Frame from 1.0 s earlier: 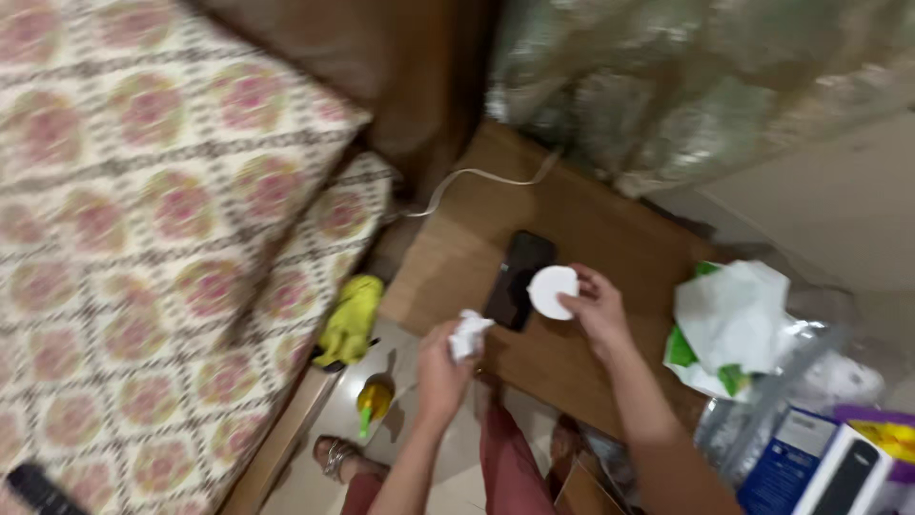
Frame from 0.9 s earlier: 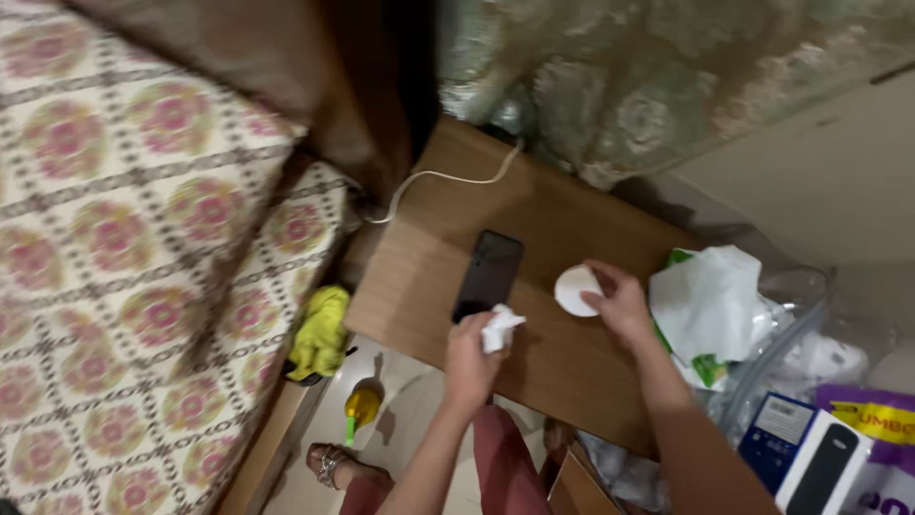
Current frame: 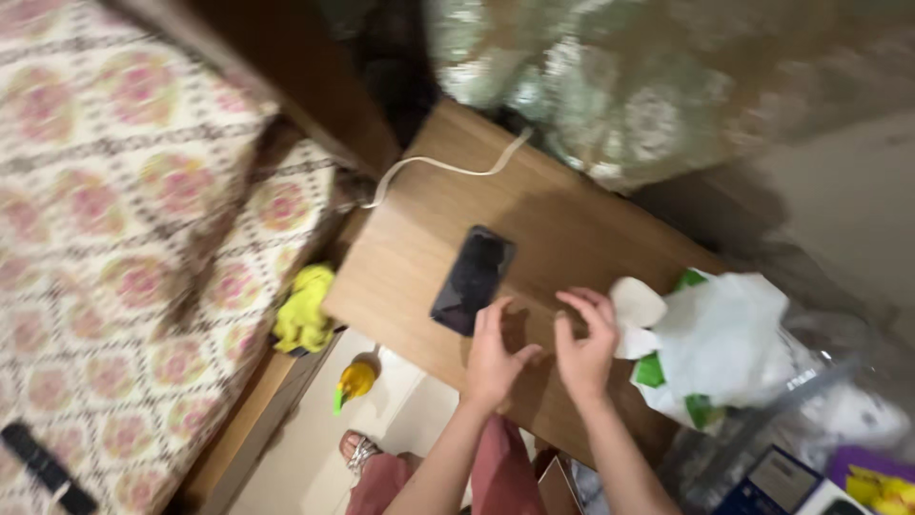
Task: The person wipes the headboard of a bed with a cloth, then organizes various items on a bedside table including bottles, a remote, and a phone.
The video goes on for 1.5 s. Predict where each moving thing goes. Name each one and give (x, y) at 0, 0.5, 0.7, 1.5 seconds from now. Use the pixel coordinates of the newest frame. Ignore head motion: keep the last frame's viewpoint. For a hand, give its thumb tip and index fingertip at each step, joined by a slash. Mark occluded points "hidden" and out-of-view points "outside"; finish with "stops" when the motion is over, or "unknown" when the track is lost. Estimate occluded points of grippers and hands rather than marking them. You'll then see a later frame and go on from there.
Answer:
black remote control: (47, 468) (47, 468) (47, 468) (19, 453)
left hand: (538, 350)/(509, 297) (321, 421)/(296, 403) (231, 492)/(203, 484) outside
right hand: (564, 316)/(561, 296) (340, 384)/(324, 369) (227, 447)/(208, 435) (37, 506)/(66, 481)

